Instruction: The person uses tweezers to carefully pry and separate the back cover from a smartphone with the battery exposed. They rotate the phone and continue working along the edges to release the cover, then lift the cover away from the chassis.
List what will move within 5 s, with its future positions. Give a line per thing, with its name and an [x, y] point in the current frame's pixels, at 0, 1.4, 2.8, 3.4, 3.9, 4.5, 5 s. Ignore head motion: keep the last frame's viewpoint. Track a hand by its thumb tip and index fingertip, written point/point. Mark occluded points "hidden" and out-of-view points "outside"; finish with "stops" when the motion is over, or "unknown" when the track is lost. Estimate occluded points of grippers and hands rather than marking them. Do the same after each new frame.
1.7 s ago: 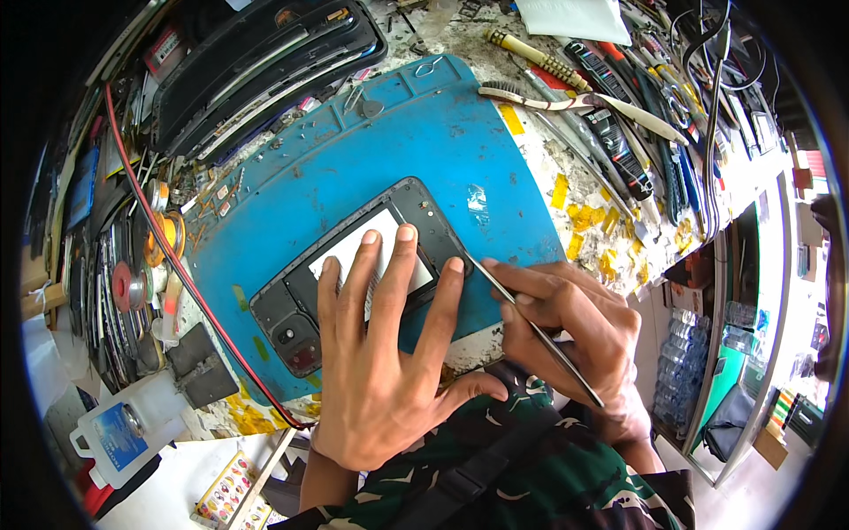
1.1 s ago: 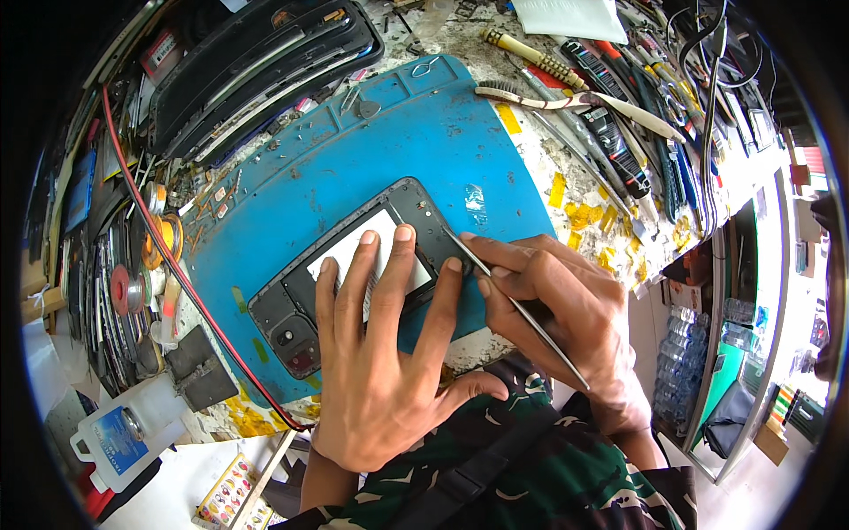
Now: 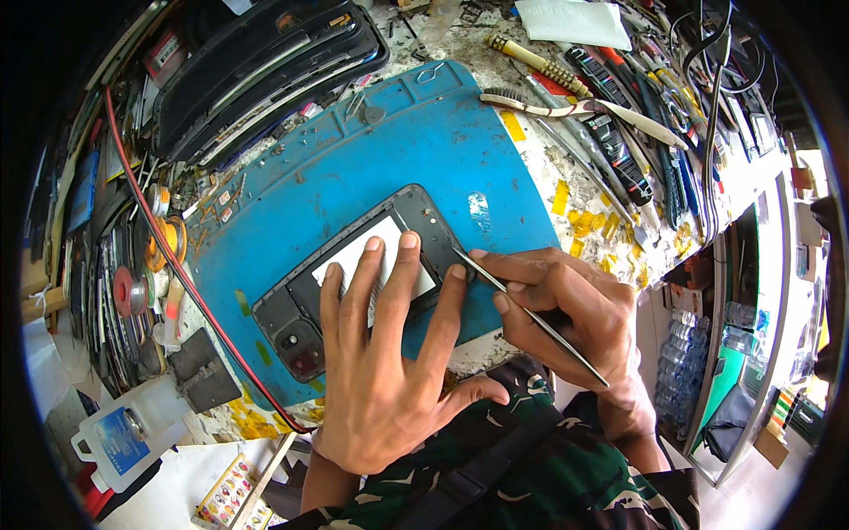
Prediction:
metal tweezers: [532, 315] [520, 314] [531, 326] [529, 324] [531, 318] [517, 305] [507, 284]
right hand: [502, 296]/[528, 303] [498, 291]/[514, 295] [510, 312]/[540, 323] [500, 305]/[517, 305] [498, 294]/[488, 266] [478, 277]/[486, 263] [469, 253]/[466, 233]

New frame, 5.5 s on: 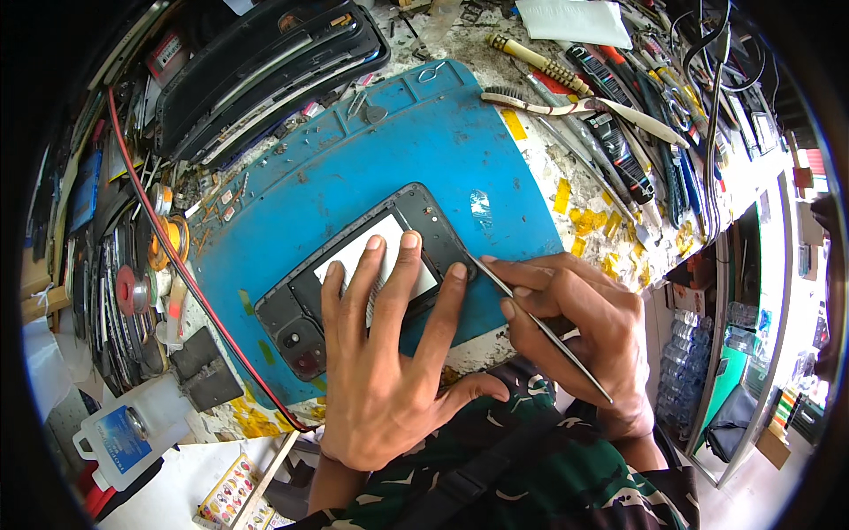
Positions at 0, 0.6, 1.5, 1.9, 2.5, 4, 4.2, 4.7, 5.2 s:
black smartphone with exposed battery: [362, 278] [365, 278] [361, 280] [361, 280] [358, 277] [343, 286] [338, 287] stops
metal tweezers: [539, 326] [540, 333] [562, 398] [556, 394] [486, 273] [540, 348] [527, 367] [525, 370] [529, 364]
left hand: [507, 391]/[454, 272] [506, 388]/[458, 271] [469, 397]/[455, 391] [448, 385]/[415, 388] [399, 374]/[367, 357] [444, 364]/[405, 310] [441, 369]/[417, 320] [437, 363]/[425, 325] [429, 404]/[408, 315]
right hand: [507, 314]/[520, 302] [512, 321]/[541, 326] [510, 419]/[544, 402] [518, 419]/[547, 400] [437, 342]/[474, 274] [503, 351]/[512, 320] [491, 364]/[498, 347] [487, 357]/[505, 355] [490, 362]/[510, 352]

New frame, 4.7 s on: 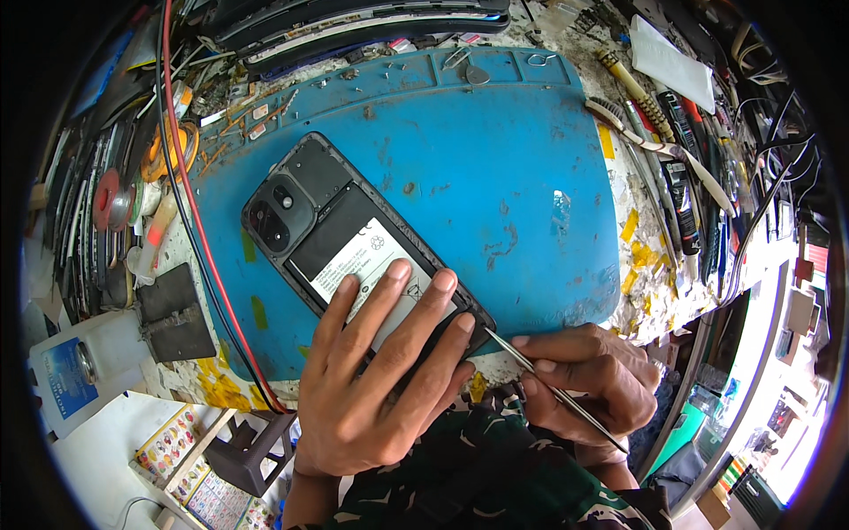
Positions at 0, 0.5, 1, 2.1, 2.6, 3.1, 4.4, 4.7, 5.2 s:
black smartphone with exposed battery: [362, 254] [363, 260] [376, 247] [380, 242] [381, 242] hidden [382, 242] stops
metal tweezers: [556, 390] [562, 384] [558, 373] [555, 360] [556, 366] [552, 363] [565, 367] [565, 360] [572, 352]
left hand: [457, 364]/[458, 320] [436, 407]/[449, 305] [470, 377]/[477, 292] [458, 359]/[477, 296] [460, 360]/[478, 294] unknown
right hand: [515, 368]/[541, 371] [517, 374]/[549, 369] [526, 350]/[548, 350] [525, 336]/[546, 330] [524, 336]/[542, 325] [521, 337]/[540, 329] [532, 328]/[548, 320] [531, 331]/[548, 323] [536, 321]/[554, 312]

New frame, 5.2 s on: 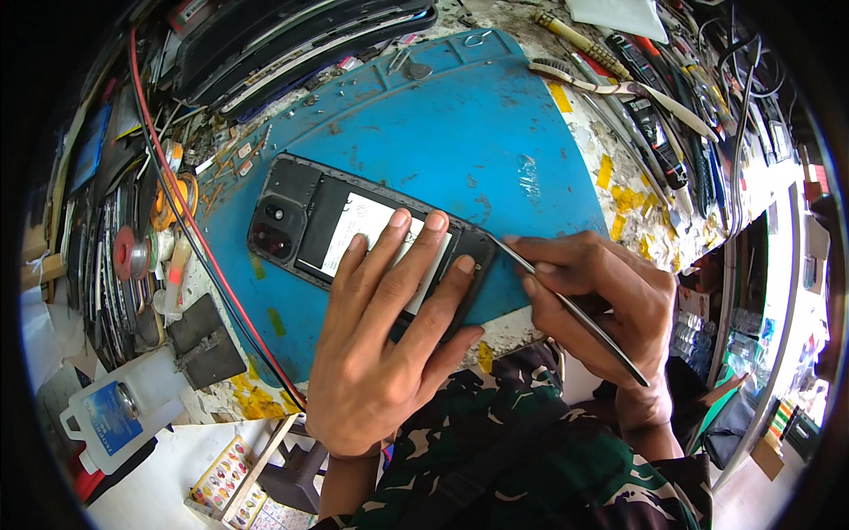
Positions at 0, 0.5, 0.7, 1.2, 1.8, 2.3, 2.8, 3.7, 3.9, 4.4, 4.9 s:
black smartphone with exposed battery: [370, 238] [370, 243] [370, 243] [370, 243] [352, 260] [352, 254] stops
metal tweezers: [569, 307] [568, 365] [579, 388] [578, 263] [563, 331] [547, 358] [541, 360] [532, 354] stops
left hand: [474, 332]/[462, 262] [478, 349]/[466, 295] [475, 377]/[463, 373] [437, 386]/[416, 391] [471, 367]/[433, 287] [440, 340]/[437, 288] [443, 340]/[439, 299] [440, 334]/[432, 295] [440, 334]/[429, 297] [451, 335]/[424, 293] [449, 333]/[422, 293]
right hand: [529, 284]/[542, 271] [509, 352]/[547, 350] [521, 407]/[550, 392] [543, 233]/[535, 216] [517, 319]/[534, 284] [506, 343]/[522, 339] [505, 336]/[522, 340] [495, 333]/[514, 333] [495, 329]/[513, 328] [497, 326]/[510, 323] [490, 331]/[506, 327]

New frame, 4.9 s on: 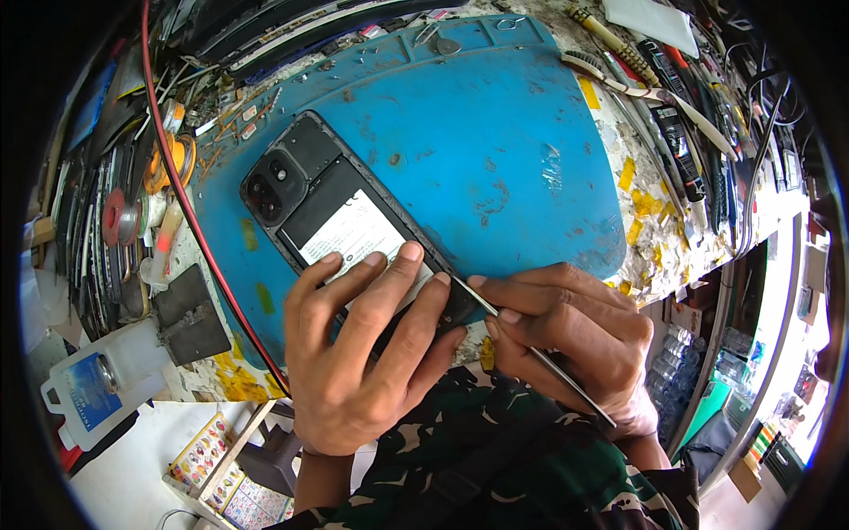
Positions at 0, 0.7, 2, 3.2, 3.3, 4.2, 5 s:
metal tweezers: [535, 350] [537, 358] [537, 346] [515, 340] [523, 346] [519, 340] [516, 338]
right hand: [495, 326]/[514, 323] [495, 341]/[512, 329] [492, 314]/[517, 321] [491, 304]/[505, 313] [490, 305]/[504, 315] [488, 301]/[507, 313] [482, 298]/[499, 306]

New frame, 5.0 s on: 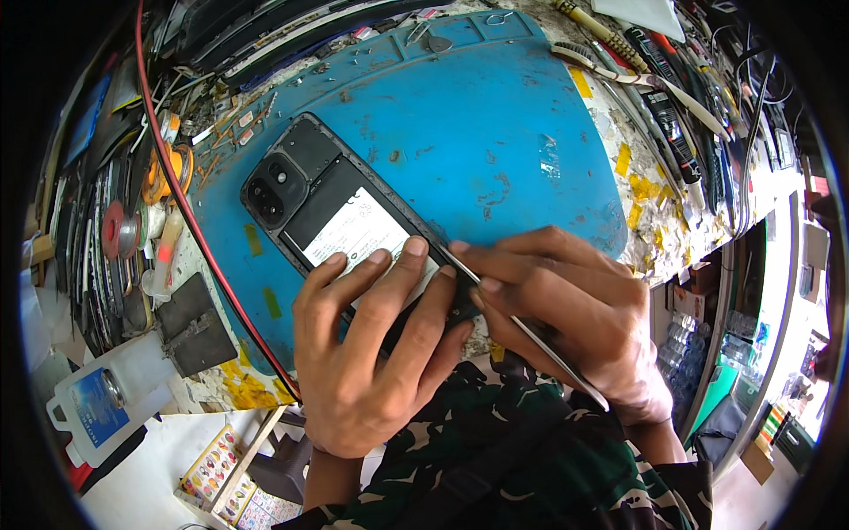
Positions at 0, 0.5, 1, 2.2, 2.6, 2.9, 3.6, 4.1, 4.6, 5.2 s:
metal tweezers: [524, 327] [517, 320] [514, 309] [532, 319] [529, 315] [525, 314] [585, 273] [581, 327] [608, 403] [586, 286]
left hand: [448, 317]/[441, 278] [449, 322]/[440, 280] [451, 328]/[442, 277] [449, 326]/[438, 277] [449, 325]/[438, 278] [447, 325]/[439, 276] [503, 366]/[435, 260] [500, 358]/[428, 261] [487, 419]/[502, 430] [507, 431]/[487, 393]
right hand: [487, 290]/[506, 296] [482, 287]/[494, 284] [480, 284]/[496, 287] [488, 286]/[503, 288] [491, 288]/[506, 286] [487, 286]/[490, 275] [531, 246]/[556, 241] [523, 318]/[555, 301] [560, 431]/[578, 418] [520, 282]/[567, 255]

